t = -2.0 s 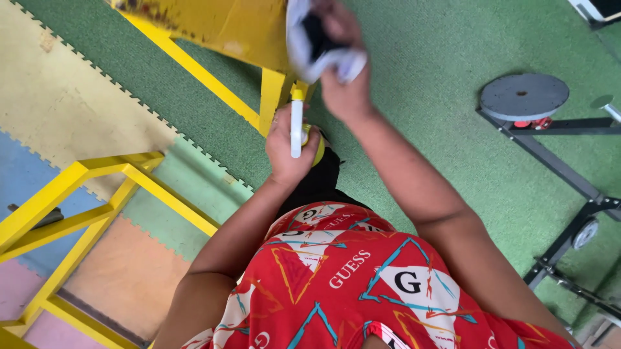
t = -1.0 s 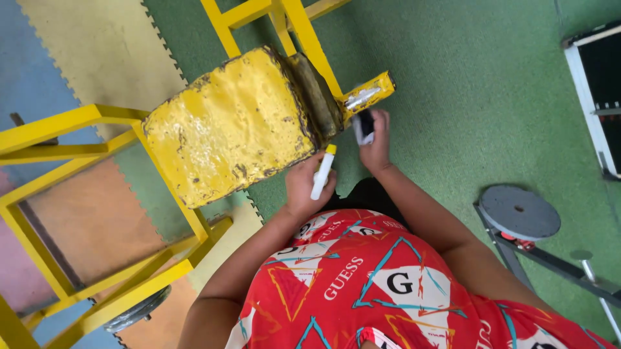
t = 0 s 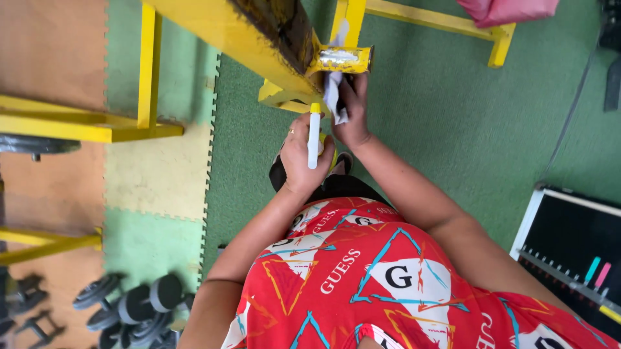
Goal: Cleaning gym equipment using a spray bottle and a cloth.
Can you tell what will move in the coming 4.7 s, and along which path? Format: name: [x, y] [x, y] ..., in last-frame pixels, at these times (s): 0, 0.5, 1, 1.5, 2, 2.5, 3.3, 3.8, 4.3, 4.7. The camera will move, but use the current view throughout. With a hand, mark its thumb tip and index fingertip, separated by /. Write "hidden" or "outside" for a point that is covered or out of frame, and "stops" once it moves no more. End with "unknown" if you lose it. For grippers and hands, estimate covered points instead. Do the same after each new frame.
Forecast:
yellow spray bottle with white trigger head: [316, 139] [316, 144] [319, 147] [304, 139] [296, 132] [315, 129] [375, 126] [359, 122] [341, 120] [341, 120]
white and black cleaning cloth: [336, 89] [333, 96] [345, 70] [353, 43] [398, 35] [356, 24] [365, 101] [347, 73] [336, 57] [341, 17]
left hand: [327, 141]/[316, 116] [329, 144]/[312, 122] [331, 145]/[313, 123] [313, 131]/[295, 110] [304, 123]/[288, 105] [318, 114]/[295, 105] [377, 110]/[347, 118] [360, 109]/[347, 117] [344, 110]/[329, 116] [344, 118]/[323, 116]
right hand: [326, 98]/[334, 76] [327, 103]/[334, 84] [340, 67]/[336, 58] [344, 52]/[337, 42] [362, 28]/[335, 25] [342, 39]/[323, 18] [362, 90]/[359, 75] unknown

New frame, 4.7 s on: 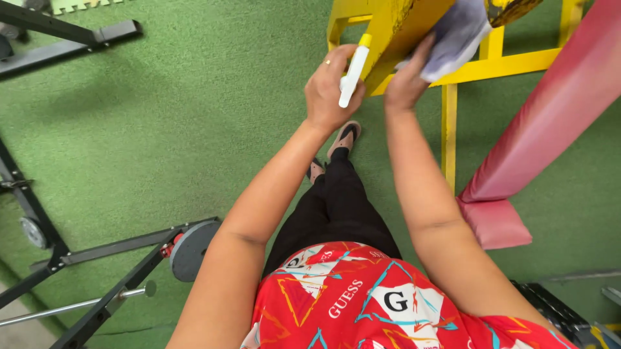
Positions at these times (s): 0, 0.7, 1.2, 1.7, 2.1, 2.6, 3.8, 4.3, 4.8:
yellow spray bottle with white trigger head: [354, 73] [346, 79] [350, 83] [340, 62] [329, 84] [313, 61] [307, 21] outside outside
white and black cleaning cloth: [456, 39] [438, 47] [378, 92] [384, 79] [404, 112] [377, 69] [352, 89] [350, 94] [346, 99]
left hand: [356, 78]/[354, 46] [348, 84]/[345, 57] [349, 81]/[346, 54] [344, 63]/[341, 31] [328, 87]/[340, 66] [310, 71]/[331, 53] [307, 31]/[326, 5] outside outside
right hand: [423, 40]/[442, 22] [435, 37]/[446, 19] [377, 83]/[373, 77] [392, 73]/[386, 59] [408, 112]/[424, 104] [368, 77]/[399, 64] [354, 95]/[360, 89] [359, 88]/[371, 86] [339, 92]/[351, 108]

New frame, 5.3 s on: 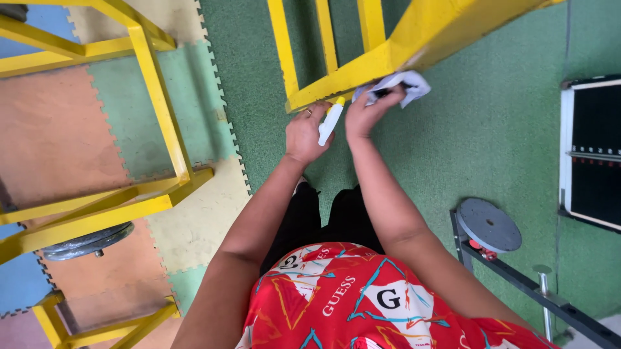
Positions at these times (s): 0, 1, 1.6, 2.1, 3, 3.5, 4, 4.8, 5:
yellow spray bottle with white trigger head: [330, 122] [341, 113] [326, 98] [328, 84] [300, 50] [307, 49] [319, 76] [328, 76] [317, 73]
white and black cleaning cloth: [396, 89] [484, 82] [352, 126] [360, 127] [307, 119] [379, 142] [331, 129] [336, 127] [351, 111]
left hand: [330, 132]/[328, 106] [336, 120]/[345, 95] [323, 102]/[333, 85] [316, 92]/[330, 80] [288, 58]/[313, 46] [294, 57]/[322, 44] [303, 79]/[329, 69] [320, 85]/[347, 64] [315, 79]/[342, 60]
right hand: [367, 91]/[388, 83] [457, 90]/[474, 75] [354, 122]/[352, 115] [367, 125]/[375, 119] [297, 113]/[306, 114] [374, 118]/[385, 126] [330, 120]/[336, 120] [325, 114]/[332, 109] [371, 118]/[382, 109]

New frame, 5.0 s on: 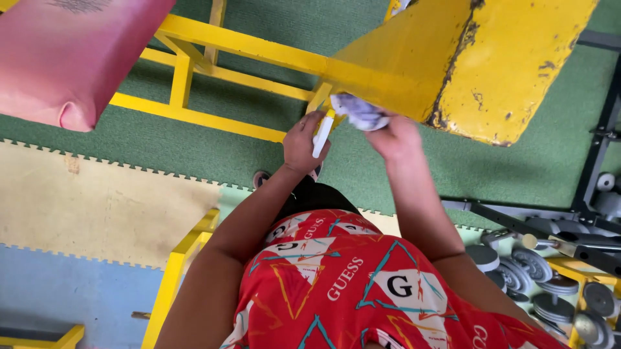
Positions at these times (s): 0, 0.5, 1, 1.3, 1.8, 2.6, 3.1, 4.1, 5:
yellow spray bottle with white trigger head: [323, 134] [313, 120] [287, 77] [283, 103] [296, 77] [286, 52] [295, 72] [298, 77] [292, 50]
white and black cleaning cloth: [360, 111] [340, 132] [321, 118] [313, 136] [332, 100] [335, 53] [329, 69] [312, 110] [302, 107]
left hand: [326, 137]/[324, 109] [316, 125]/[316, 98] [287, 87]/[294, 59] [277, 106]/[291, 92] [288, 89]/[302, 68] [283, 65]/[293, 37] [290, 81]/[301, 57] [289, 82]/[307, 65] [292, 58]/[304, 37]
right hand: [377, 98]/[372, 82] [336, 135]/[343, 119] [319, 118]/[324, 106] [309, 132]/[311, 124] [333, 119]/[336, 107] [328, 72]/[349, 49] [314, 94]/[330, 76] [316, 106]/[312, 97] [312, 99]/[309, 91]

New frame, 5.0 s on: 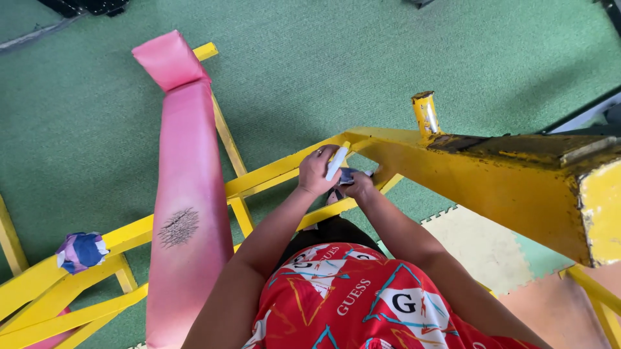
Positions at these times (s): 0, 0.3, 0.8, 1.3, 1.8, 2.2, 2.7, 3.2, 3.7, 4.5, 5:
yellow spray bottle with white trigger head: [336, 162] [334, 161] [334, 171] [323, 179] [329, 170] [311, 179] [274, 208] [277, 198] [298, 190] [262, 220] [264, 223]
white and black cleaning cloth: [347, 178] [361, 142] [359, 146] [353, 173] [355, 165] [334, 131] [260, 183] [290, 160] [339, 142] [292, 158] [247, 184]
left hand: [339, 167]/[339, 149] [336, 168]/[335, 150] [336, 177]/[332, 158] [328, 183]/[322, 170] [331, 175]/[326, 166] [314, 183]/[306, 170] [280, 206]/[266, 196] [282, 201]/[269, 189] [300, 196]/[291, 185] [267, 219]/[254, 214] [269, 225]/[254, 218]
right hand: [351, 168]/[345, 163] [365, 156]/[361, 147] [368, 157]/[360, 151] [353, 166]/[352, 164] [352, 164]/[355, 163] [335, 145]/[340, 135] [275, 193]/[260, 181] [304, 173]/[291, 159] [339, 155]/[335, 141] [303, 161]/[294, 154] [267, 188]/[248, 181]

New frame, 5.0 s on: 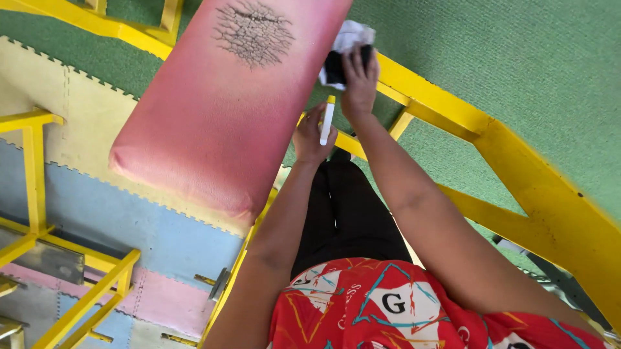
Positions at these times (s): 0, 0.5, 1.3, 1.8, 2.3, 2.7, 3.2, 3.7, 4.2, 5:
yellow spray bottle with white trigger head: [327, 121] [304, 143] [133, 134] [114, 109] [99, 15] outside outside outside outside outside
white and black cleaning cloth: [345, 54] [418, 102] [186, 90] [164, 52] outside outside outside outside outside outside
left hand: [330, 128]/[325, 106] [310, 147]/[303, 124] [139, 146]/[128, 123] [116, 122]/[106, 96] [103, 27]/outside outside outside outside outside outside
right hand: [358, 83]/[351, 53] [408, 127]/[413, 109] [179, 96]/[187, 87] [158, 52]/[163, 45] outside outside outside outside outside outside

